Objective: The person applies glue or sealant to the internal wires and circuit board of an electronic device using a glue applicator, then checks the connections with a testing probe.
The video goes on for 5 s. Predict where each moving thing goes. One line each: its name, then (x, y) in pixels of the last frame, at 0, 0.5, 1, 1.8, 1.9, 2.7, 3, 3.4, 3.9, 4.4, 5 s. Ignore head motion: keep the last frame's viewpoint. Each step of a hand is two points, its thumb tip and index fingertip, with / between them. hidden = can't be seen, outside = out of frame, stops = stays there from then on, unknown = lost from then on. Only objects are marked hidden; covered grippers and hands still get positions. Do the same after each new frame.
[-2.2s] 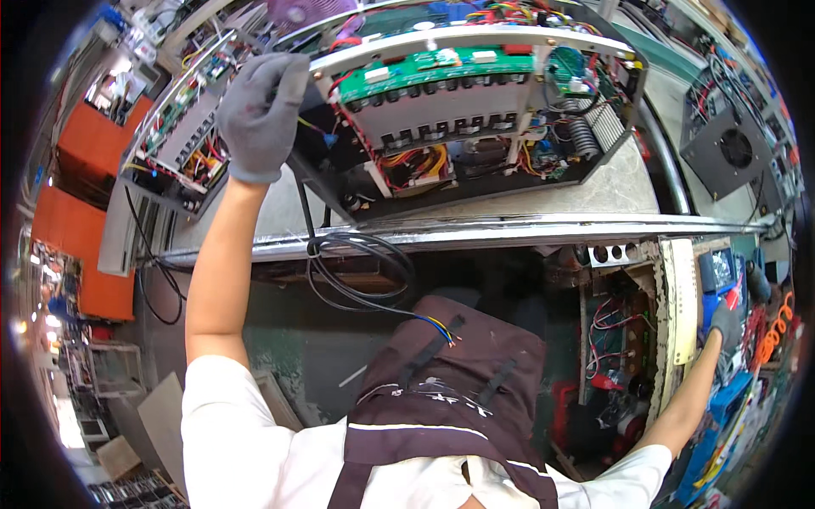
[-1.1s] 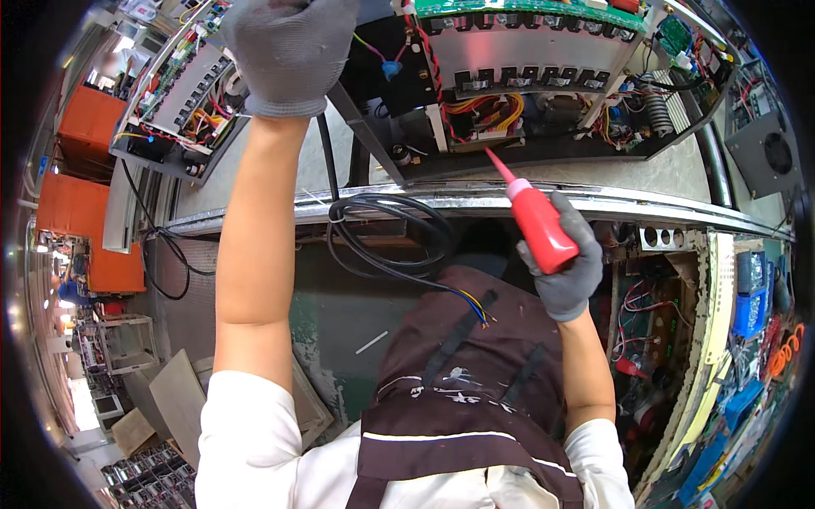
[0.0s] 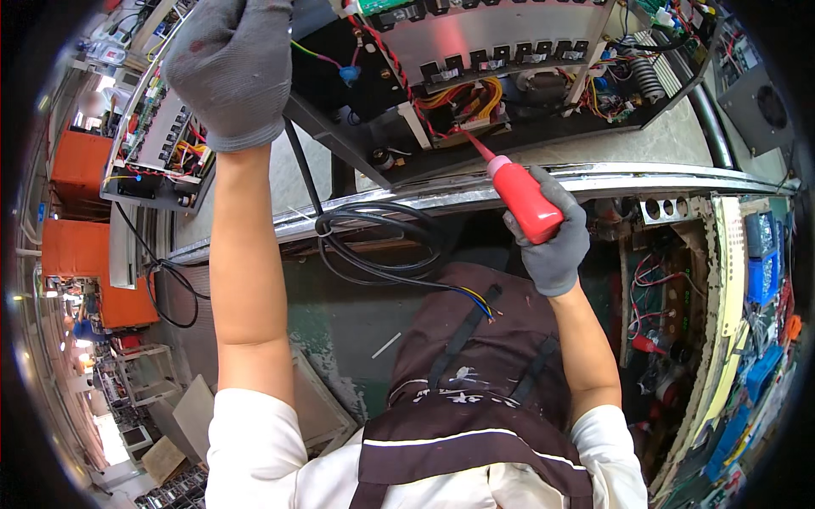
red glue bottle with pointed nozzle: (523, 197) (541, 193) (588, 177) (584, 145) (584, 144) (589, 151) (645, 189) (655, 208) (698, 163) (696, 157) (681, 171)
left hand: outside outside outside (210, 2)/outside (210, 1)/outside (214, 7)/outside (204, 15)/(222, 1) (206, 14)/outside (211, 17)/(223, 4) (210, 17)/(217, 4) (194, 34)/(203, 20)
right hand: (503, 214)/(543, 184) (523, 205)/(563, 181) (588, 181)/(611, 174) (583, 147)/(604, 140) (583, 145)/(603, 138) (589, 153)/(608, 142) (662, 198)/(644, 180) (662, 209)/(677, 206) (703, 161)/(715, 163) (696, 153)/(714, 156) (668, 169)/(704, 165)

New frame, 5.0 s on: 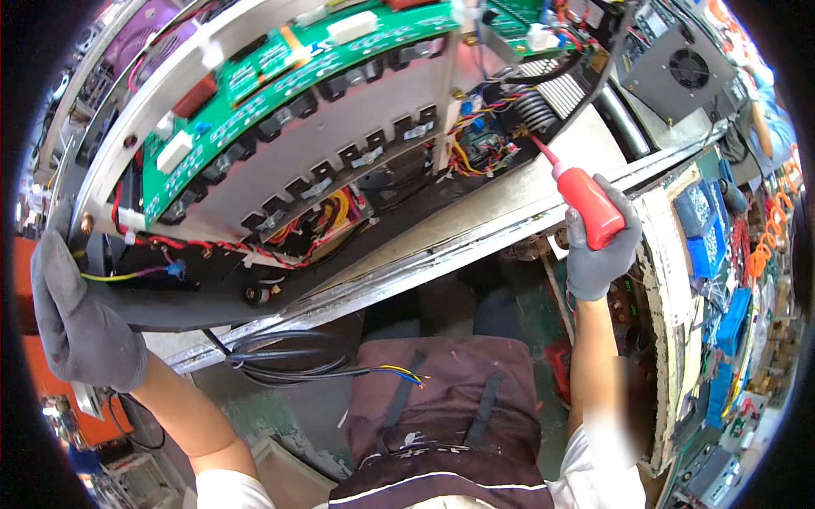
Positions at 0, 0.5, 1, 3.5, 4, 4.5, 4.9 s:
red glue bottle with pointed nozzle: (587, 204) (564, 204) (588, 228) (605, 178) (570, 224) (549, 206) (550, 202)
left hand: (52, 252)/(56, 219) (64, 283)/(55, 261) (50, 249)/(41, 235) unknown
right hand: (570, 206)/(614, 189) (543, 208)/(588, 189) (614, 237)/(593, 218) (614, 177)/(636, 161) (586, 222)/(586, 215) (537, 209)/(569, 199) (540, 205)/(570, 195)

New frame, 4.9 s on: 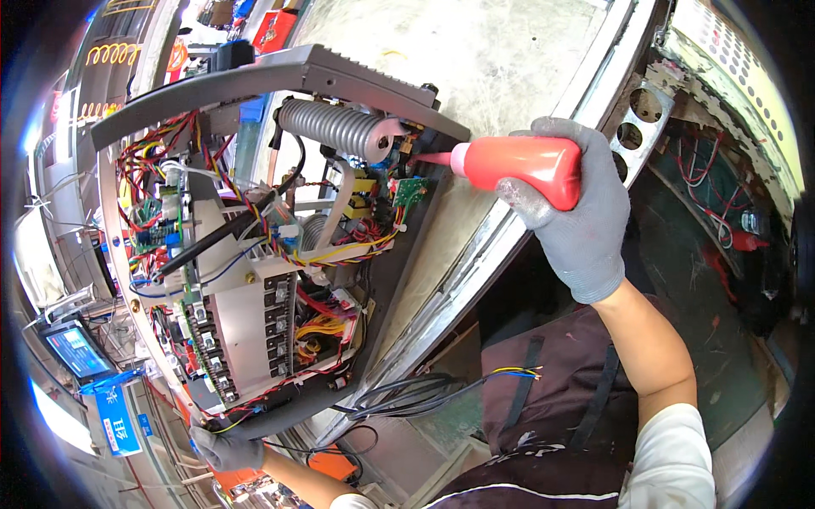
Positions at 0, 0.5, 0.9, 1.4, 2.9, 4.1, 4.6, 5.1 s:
red glue bottle with pointed nozzle: (516, 167) (571, 191) (544, 248) (485, 239) (518, 198) (458, 124) (423, 129) (418, 132)
left hand: (199, 427)/(190, 418) (197, 418)/(188, 418) (189, 422)/(186, 416) (191, 407)/(183, 406) (210, 426)/(201, 411) (213, 436)/(204, 413) (210, 411)/(208, 391) (212, 417)/(211, 401)
right hand: (500, 186)/(544, 126) (576, 199)/(597, 156) (555, 253)/(566, 208) (490, 253)/(508, 213) (523, 207)/(530, 172) (426, 118)/(464, 59) (381, 127)/(423, 75) (379, 130)/(414, 85)

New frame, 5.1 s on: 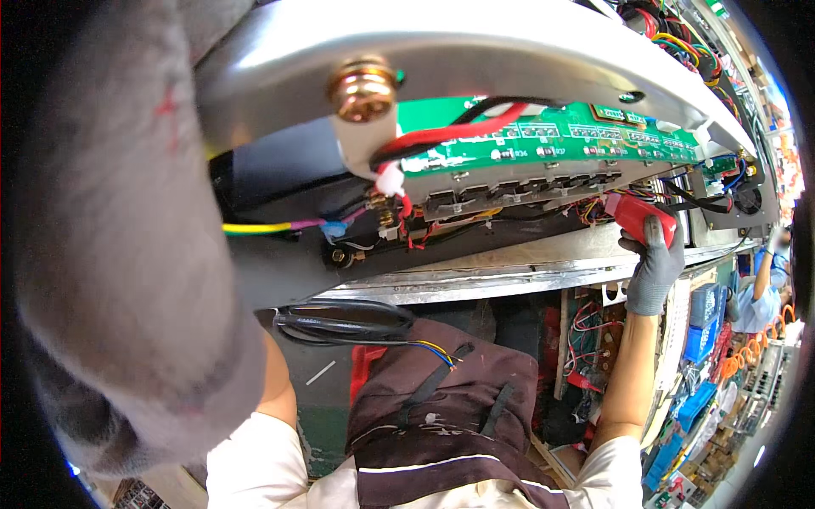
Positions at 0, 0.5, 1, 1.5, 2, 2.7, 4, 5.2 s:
red glue bottle with pointed nozzle: (641, 219) (641, 227) (569, 295) (547, 277) (546, 240) (540, 222) (547, 267) (535, 274)
left hand: (136, 91)/(160, 52) (113, 104)/(121, 44) unknown
right hand: (655, 213)/(654, 209) (664, 229)/(653, 218) (585, 305)/(589, 277) (544, 283)/(570, 258) (543, 245)/(569, 214) (541, 221)/(565, 192) (514, 283)/(571, 241) (500, 294)/(566, 248)

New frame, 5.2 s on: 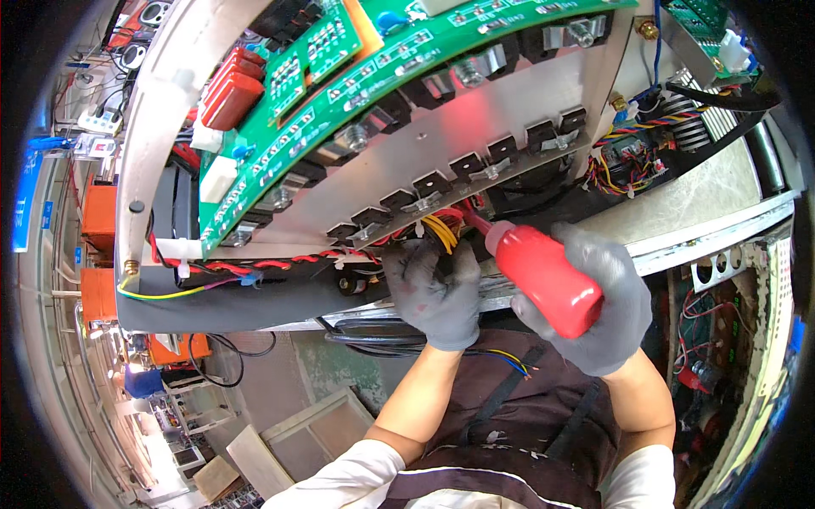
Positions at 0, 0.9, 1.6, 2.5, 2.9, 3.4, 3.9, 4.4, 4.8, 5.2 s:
red glue bottle with pointed nozzle: (544, 275) (552, 217) (519, 244) (713, 332) (789, 306) (788, 285) hidden hidden (782, 170) (773, 155)
left hand: (462, 248)/(439, 239) (460, 234)/(440, 232) (464, 235)/(447, 224) (135, 223)/(137, 211) (138, 222)/(142, 209) (136, 219)/(150, 202) (150, 224)/(159, 214) (142, 242)/(157, 231) (142, 248)/(154, 234) (143, 251)/(153, 235)
right hand: (516, 301)/(569, 236) (515, 222)/(578, 159) (493, 249)/(543, 188) (734, 374)/(727, 296) unknown

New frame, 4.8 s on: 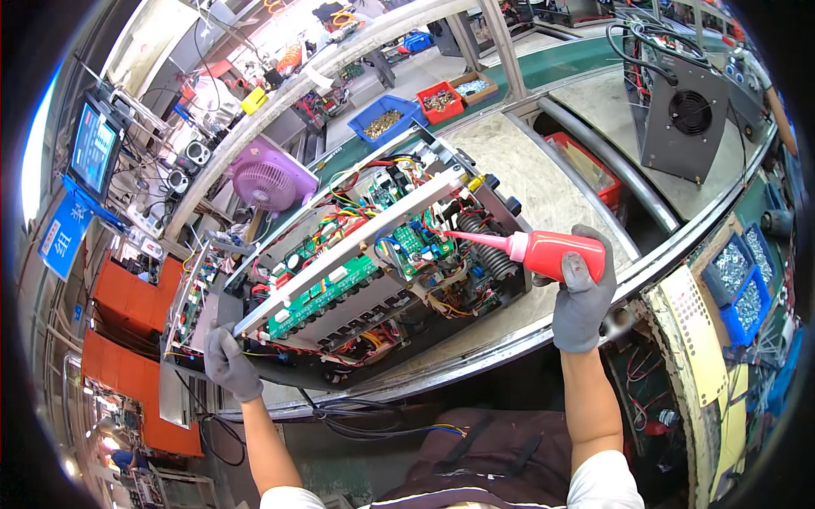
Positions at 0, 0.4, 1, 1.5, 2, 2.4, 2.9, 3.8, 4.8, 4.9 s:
red glue bottle with pointed nozzle: (558, 255) (550, 249) (541, 251) (547, 251) (576, 277) (576, 305) (542, 315) (518, 307) (502, 295) (501, 297)
left hand: (222, 334)/(228, 330) (223, 335)/(229, 330) (225, 334)/(232, 329) (229, 332)/(235, 326) (232, 329)/(235, 324) (236, 329)/(235, 320) stops
right hand: (570, 251)/(575, 231) (565, 245)/(566, 227) (561, 250)/(559, 232) (569, 250)/(560, 236) (586, 280)/(600, 258) (562, 310)/(610, 295) (530, 321)/(561, 316) (519, 313)/(514, 314) (503, 297)/(499, 300) (503, 299)/(498, 302)

